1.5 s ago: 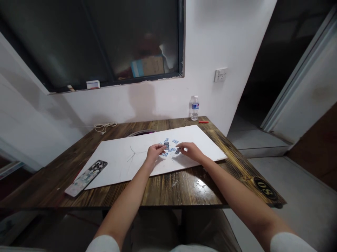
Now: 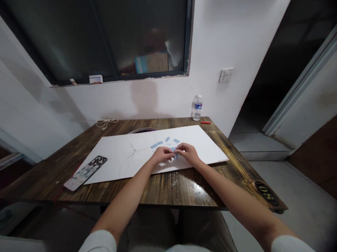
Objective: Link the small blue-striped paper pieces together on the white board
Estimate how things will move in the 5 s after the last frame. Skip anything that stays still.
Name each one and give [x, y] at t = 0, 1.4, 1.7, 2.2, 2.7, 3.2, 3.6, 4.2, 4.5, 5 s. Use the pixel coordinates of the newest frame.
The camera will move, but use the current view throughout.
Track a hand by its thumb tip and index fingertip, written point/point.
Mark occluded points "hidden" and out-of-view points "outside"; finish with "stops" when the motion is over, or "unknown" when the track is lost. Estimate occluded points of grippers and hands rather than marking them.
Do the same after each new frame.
stack of blue-striped paper pieces: [174, 150] [163, 142] [163, 143] [165, 144] [165, 144] [167, 145] [173, 150] [174, 152] [172, 149] [166, 144]
blue-striped paper piece: hidden hidden hidden hidden hidden [176, 161] [176, 153] hidden hidden hidden
left hand: [177, 155]/[174, 155] [164, 142]/[162, 143] [164, 143]/[161, 143] [166, 144]/[163, 144] [166, 144]/[163, 145] [168, 145]/[165, 146] [173, 152]/[170, 153] [175, 155]/[172, 155] [172, 149]/[169, 150] [166, 144]/[164, 145]
right hand: [174, 150]/[177, 151] [180, 172]/[173, 161] [182, 171]/[175, 163] [182, 169]/[176, 169] [179, 167]/[177, 170] [178, 157]/[178, 158] [177, 149]/[180, 151] [174, 152]/[179, 153] [180, 147]/[182, 147] [184, 156]/[183, 157]

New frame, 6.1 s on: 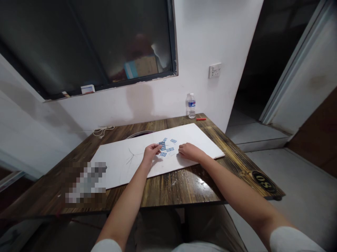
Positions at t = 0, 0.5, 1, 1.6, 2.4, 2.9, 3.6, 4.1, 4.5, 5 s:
stack of blue-striped paper pieces: [163, 146] [163, 146] [169, 149] [164, 146] [162, 145] [164, 146] [171, 151] [165, 146] [161, 144] [162, 144]
blue-striped paper piece: hidden [177, 150] [171, 148] hidden hidden hidden hidden hidden hidden hidden
left hand: [162, 146]/[160, 147] [164, 146]/[161, 147] [169, 150]/[167, 151] [165, 146]/[163, 147] [162, 144]/[160, 146] [165, 147]/[163, 148] [170, 152]/[168, 153] [165, 147]/[163, 148] [162, 145]/[160, 146] [162, 145]/[160, 146]
right hand: [180, 153]/[182, 155] [178, 150]/[177, 153] [171, 150]/[174, 151] [173, 150]/[172, 149] [174, 154]/[175, 157] [175, 146]/[176, 149] [172, 150]/[176, 152] [173, 148]/[173, 149] [173, 156]/[169, 152] [175, 156]/[173, 155]

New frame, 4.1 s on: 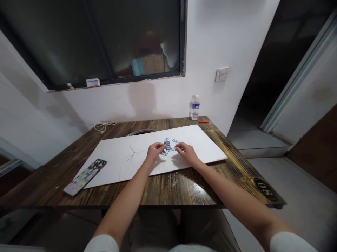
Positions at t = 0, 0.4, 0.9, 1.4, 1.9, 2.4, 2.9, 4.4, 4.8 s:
blue-striped paper piece: [165, 153] [165, 153] [165, 153] [165, 153] [165, 153] [165, 153] [165, 153] [175, 159] [175, 162]
right hand: [176, 148]/[175, 149] [174, 156]/[171, 152] [176, 156]/[174, 155] [175, 155]/[173, 154] [176, 155]/[169, 152] [178, 150]/[173, 149] [174, 149]/[176, 151] [176, 168]/[172, 160] [179, 173]/[175, 165]

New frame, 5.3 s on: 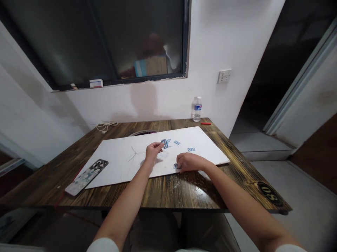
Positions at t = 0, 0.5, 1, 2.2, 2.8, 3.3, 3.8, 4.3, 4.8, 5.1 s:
stack of blue-striped paper pieces: [164, 143] [165, 144] [167, 146] [175, 154] [164, 143] [164, 143] [164, 143] [173, 151] [176, 154] [176, 154]
blue-striped paper piece: [177, 167] [180, 169] [176, 159] hidden hidden hidden hidden hidden hidden hidden
left hand: [165, 144]/[163, 145] [165, 144]/[163, 145] [167, 145]/[165, 147] [175, 154]/[173, 155] [164, 143]/[163, 144] [164, 143]/[162, 144] [164, 144]/[163, 144] [173, 151]/[170, 152] [176, 154]/[173, 155] [176, 154]/[173, 155]
right hand: [181, 172]/[178, 171] [180, 174]/[179, 171] [176, 159]/[175, 160] [175, 153]/[178, 151] [167, 169]/[165, 153] [173, 177]/[170, 167] [174, 171]/[176, 172] [178, 148]/[181, 153] stops

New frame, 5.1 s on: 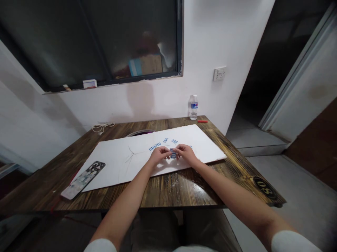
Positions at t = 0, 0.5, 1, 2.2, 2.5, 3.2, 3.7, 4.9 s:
stack of blue-striped paper pieces: [173, 153] [165, 146] [164, 146] [164, 145] [164, 145] [164, 145] [166, 147] [172, 151]
blue-striped paper piece: hidden [187, 147] [186, 150] [187, 151] [187, 150] [181, 149] [177, 148] hidden
left hand: [173, 153]/[170, 154] [165, 146]/[163, 147] [164, 145]/[162, 147] [164, 145]/[162, 147] [164, 145]/[162, 146] [164, 145]/[162, 147] [166, 146]/[164, 148] [172, 151]/[170, 152]
right hand: [172, 148]/[175, 153] [189, 148]/[186, 146] [190, 152]/[186, 149] [190, 154]/[186, 152] [191, 153]/[186, 152] [191, 149]/[188, 149] [180, 149]/[174, 147] [173, 149]/[176, 152]

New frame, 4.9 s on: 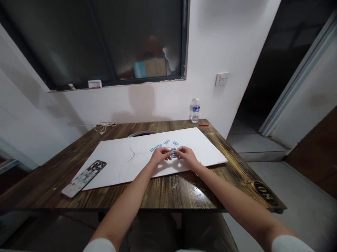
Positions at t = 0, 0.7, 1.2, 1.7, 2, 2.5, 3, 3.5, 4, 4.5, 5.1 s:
stack of blue-striped paper pieces: [173, 153] [165, 146] [164, 145] [164, 145] [164, 145] [164, 145] [164, 145] [166, 148] [172, 151] [173, 156] [166, 147]
blue-striped paper piece: [175, 143] [175, 143] [173, 148] [176, 155] [175, 157] [174, 154] [173, 152] [173, 148] [174, 150] hidden hidden
left hand: [174, 153]/[171, 154] [166, 145]/[163, 146] [164, 145]/[162, 146] [164, 145]/[162, 145] [164, 145]/[162, 146] [165, 145]/[162, 146] [165, 145]/[163, 146] [167, 147]/[165, 148] [172, 152]/[170, 153] [171, 159]/[171, 159] [168, 148]/[165, 149]
right hand: [174, 151]/[177, 154] [180, 149]/[178, 143] [180, 154]/[175, 150] [178, 157]/[176, 153] [178, 157]/[175, 156] [178, 157]/[176, 157] [179, 153]/[177, 155] [176, 151]/[173, 150] [173, 153]/[175, 152] [174, 158]/[175, 159] [178, 155]/[178, 153]

